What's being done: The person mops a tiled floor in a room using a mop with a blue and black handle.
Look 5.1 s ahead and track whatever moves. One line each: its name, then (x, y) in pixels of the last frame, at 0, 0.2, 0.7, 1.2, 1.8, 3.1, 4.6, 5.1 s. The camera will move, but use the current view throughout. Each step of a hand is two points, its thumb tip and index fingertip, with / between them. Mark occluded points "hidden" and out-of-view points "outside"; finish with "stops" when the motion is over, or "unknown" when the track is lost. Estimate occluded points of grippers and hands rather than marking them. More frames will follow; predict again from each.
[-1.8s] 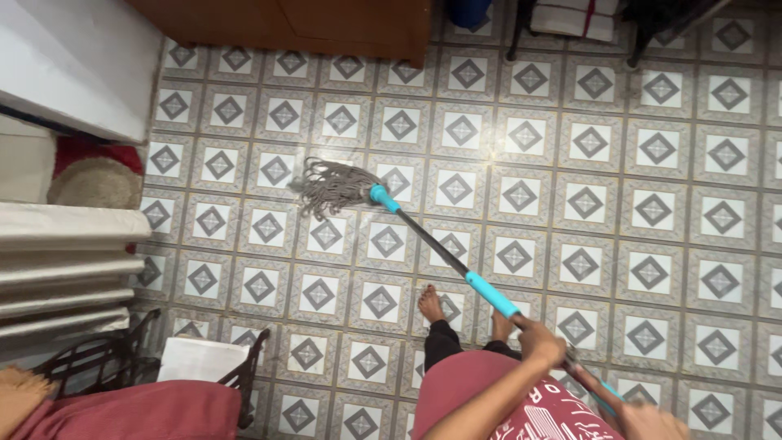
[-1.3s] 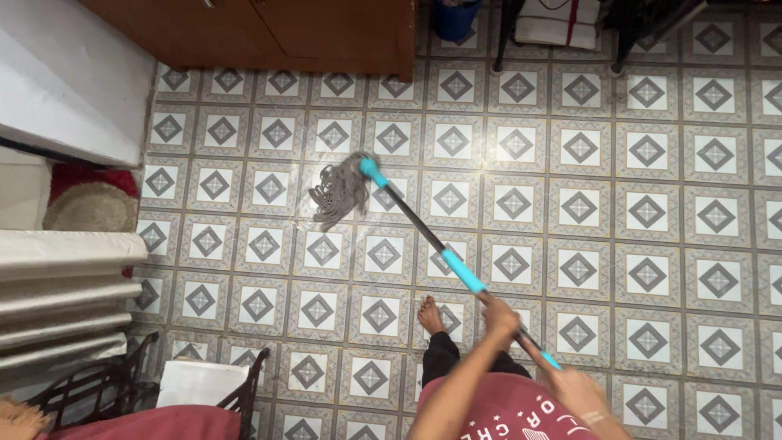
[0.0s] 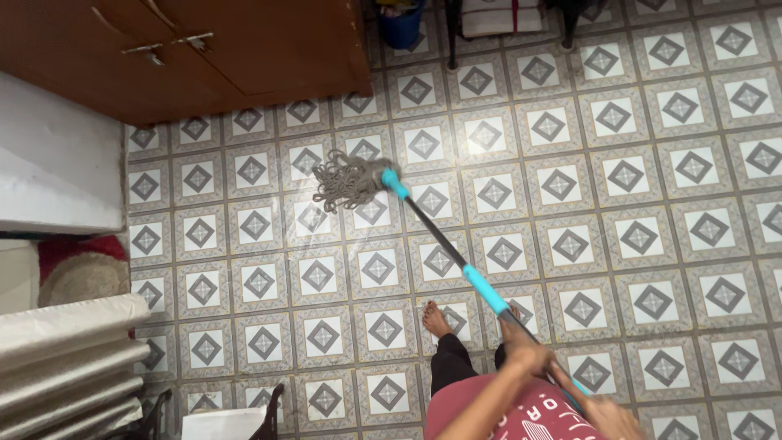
string mop with blue and black handle: (466, 268) (442, 222) (404, 163) (479, 246) (423, 151) (453, 129) (444, 53) (430, 45)
left hand: (551, 344)/(512, 322) (506, 296)/(486, 276) (452, 221)/(448, 218) (549, 337)/(534, 328) (463, 220)/(459, 218) (487, 201)/(479, 195) (484, 128)/(471, 123) (471, 124)/(460, 115)
right hand: (575, 403)/(564, 363) (521, 339)/(508, 306) (471, 254)/(463, 239) (565, 395)/(565, 350) (477, 250)/(469, 239) (498, 228)/(494, 208) (503, 136)/(495, 106) (483, 128)/(481, 96)

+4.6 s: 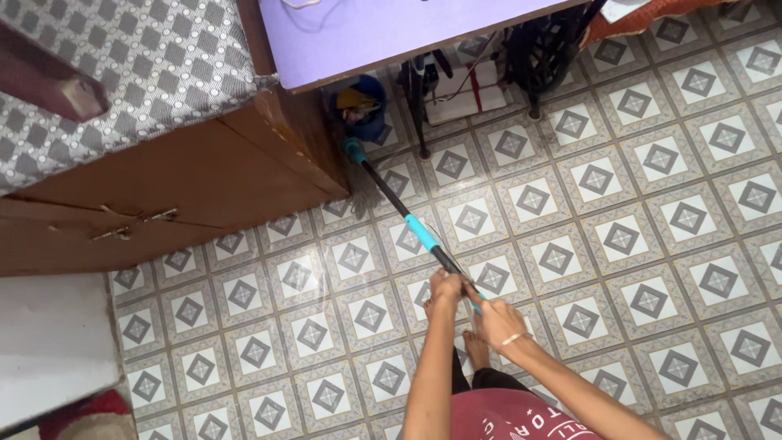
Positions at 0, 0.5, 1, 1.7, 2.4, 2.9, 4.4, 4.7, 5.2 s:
string mop with blue and black handle: (408, 216) (392, 212) (463, 269) (412, 180) (458, 271) (443, 243) (403, 196) (442, 286) (472, 337)
left hand: (462, 277)/(449, 267) (448, 276)/(435, 264) (529, 368)/(502, 331) (450, 251)/(438, 236) (534, 367)/(519, 355) (500, 322)/(487, 318) (457, 279)/(431, 259) (505, 382)/(489, 380) outside/(502, 417)
right hand: (480, 317)/(467, 282) (457, 314)/(450, 276) (540, 424)/(535, 373) (457, 291)/(449, 254) (542, 419)/(534, 374) (505, 375)/(500, 335) (453, 312)/(448, 283) outside/(506, 396) outside

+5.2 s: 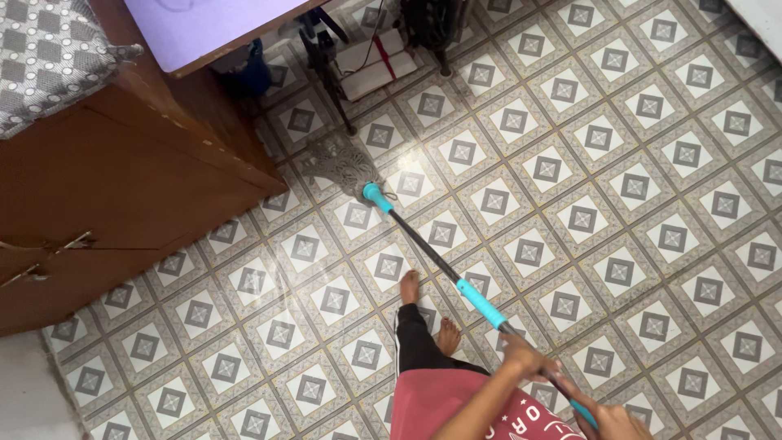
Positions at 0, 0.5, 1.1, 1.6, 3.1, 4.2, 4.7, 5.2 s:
string mop with blue and black handle: (459, 281) (405, 227) (458, 286) (474, 294) (488, 256) (455, 209) (457, 230) (442, 126)
left hand: (557, 359)/(508, 346) (475, 287)/(440, 267) (538, 362)/(527, 359) (542, 379)/(529, 374) (526, 347)/(494, 310) (498, 296)/(465, 260) (487, 323)/(458, 275) (470, 202)/(457, 191)
right hand: (579, 415)/(561, 371) (486, 316)/(481, 287) (555, 424)/(554, 377) (541, 414)/(547, 377) (531, 394)/(538, 365) (495, 335)/(502, 303) (475, 364)/(490, 329) (471, 221)/(476, 193)

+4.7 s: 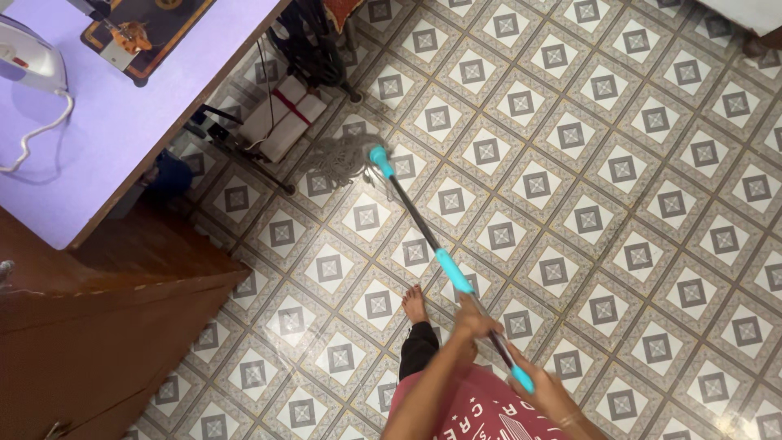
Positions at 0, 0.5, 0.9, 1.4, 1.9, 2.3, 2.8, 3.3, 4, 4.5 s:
string mop with blue and black handle: (439, 251) (379, 159) (384, 162) (456, 236) (421, 143) (437, 140) (482, 194) (440, 129) (514, 170) (528, 100)
left hand: (505, 326)/(458, 289) (438, 215)/(422, 207) (447, 221)/(426, 211) (513, 287)/(495, 273) (477, 191)/(460, 192) (509, 185)/(481, 176) (552, 231)/(508, 228) (497, 167)/(488, 170) (590, 201)/(535, 196) (581, 140)/(534, 132)
right hand: (512, 381)/(511, 339) (448, 249)/(440, 217) (457, 255)/(449, 220) (558, 356)/(567, 342) (502, 219)/(513, 220) (531, 208)/(541, 209) (620, 282)/(614, 273) (540, 201)/(553, 202) (647, 248)/(659, 241) (640, 175)/(651, 179)

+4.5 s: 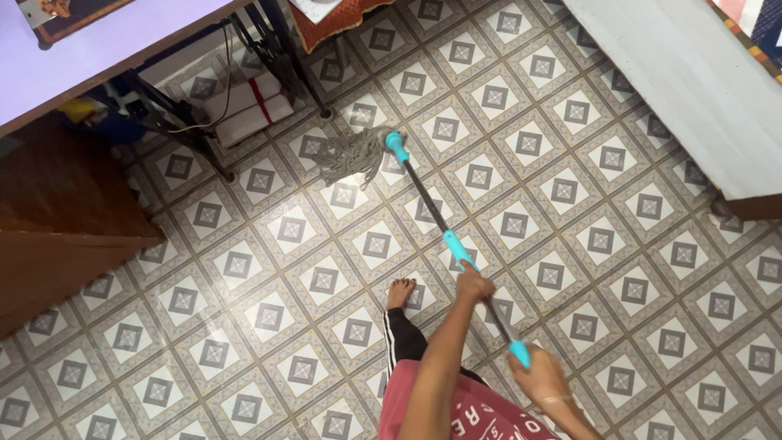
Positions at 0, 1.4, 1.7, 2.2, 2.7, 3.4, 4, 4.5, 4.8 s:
string mop with blue and black handle: (447, 233) (404, 186) (430, 230) (401, 174) (341, 120) (308, 51) (372, 116) (384, 153) (350, 119)
left hand: (488, 288)/(453, 261) (452, 243)/(427, 230) (474, 287)/(452, 274) (449, 231)/(435, 226) (386, 175)/(374, 171) (346, 101)/(335, 99) (418, 181)/(389, 168) (432, 215)/(408, 206) (396, 177)/(374, 168)
right hand: (510, 355)/(522, 362) (468, 284)/(477, 278) (501, 346)/(509, 323) (468, 271)/(473, 245) (407, 199)/(409, 177) (349, 115)/(359, 112) (430, 208)/(440, 197) (449, 249)/(443, 212) (406, 207)/(402, 179)

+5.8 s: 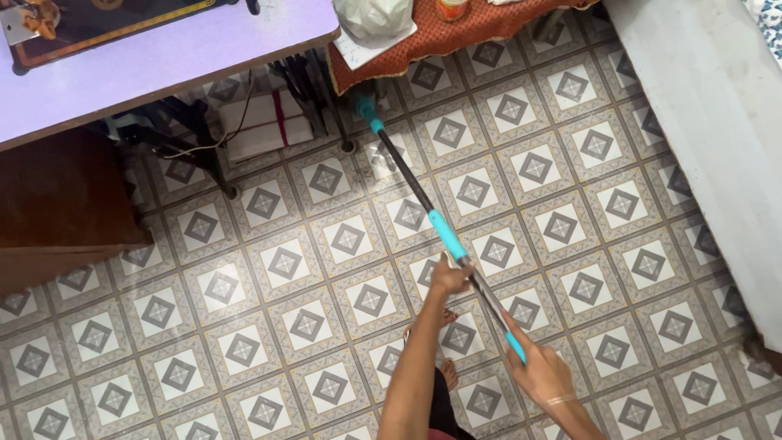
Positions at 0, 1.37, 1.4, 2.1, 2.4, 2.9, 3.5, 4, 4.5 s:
string mop with blue and black handle: (433, 213) (441, 169) (438, 164) (410, 269) (412, 232) (419, 140) (443, 256) (468, 180) (494, 144)
left hand: (472, 268)/(446, 253) (466, 234)/(449, 217) (464, 232)/(449, 215) (436, 364)/(410, 315) (435, 317)/(415, 283) (437, 212)/(426, 200) (471, 337)/(455, 312) (484, 242)/(470, 229) (518, 212)/(494, 193)
right hand: (508, 352)/(506, 308) (480, 295)/(483, 262) (479, 290)/(483, 258) outside/(447, 398) (434, 380)/(445, 345) (449, 248)/(455, 217) (482, 406)/(492, 369) (500, 291)/(506, 261) (548, 249)/(550, 218)

